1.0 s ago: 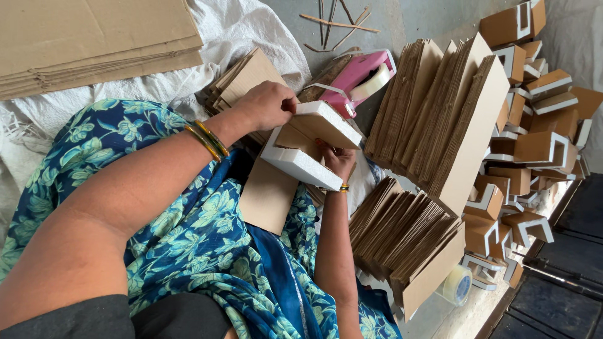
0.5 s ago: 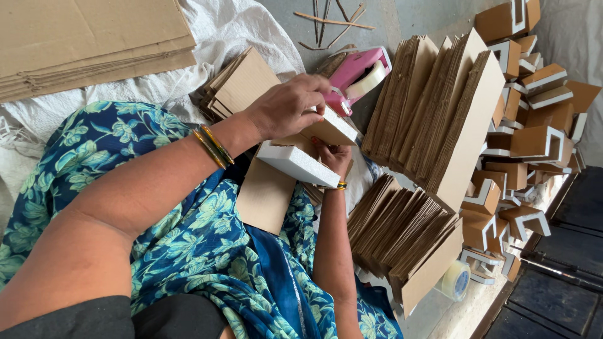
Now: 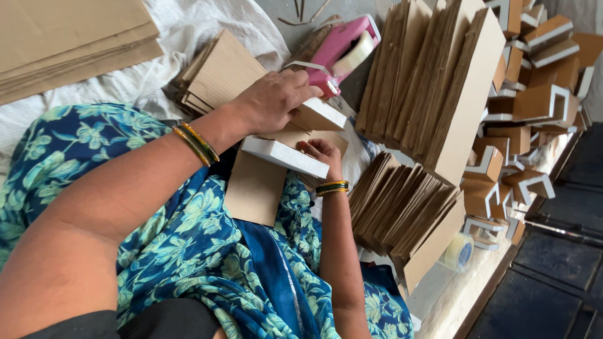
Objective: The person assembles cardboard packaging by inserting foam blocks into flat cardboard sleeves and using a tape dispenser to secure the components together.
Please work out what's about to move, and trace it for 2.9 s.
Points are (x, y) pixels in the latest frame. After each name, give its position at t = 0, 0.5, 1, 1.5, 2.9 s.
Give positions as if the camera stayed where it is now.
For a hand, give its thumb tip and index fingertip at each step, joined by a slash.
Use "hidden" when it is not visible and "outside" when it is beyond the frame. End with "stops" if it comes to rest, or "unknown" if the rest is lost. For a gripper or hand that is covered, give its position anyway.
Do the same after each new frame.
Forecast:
left hand: (296, 110)/(319, 88) (295, 101)/(320, 85) (296, 112)/(320, 89) (281, 118)/(295, 83) (320, 118)/(316, 97)
right hand: (305, 144)/(303, 144) (315, 148)/(313, 149) (304, 155)/(296, 152) (306, 133)/(309, 126) (302, 133)/(303, 126)

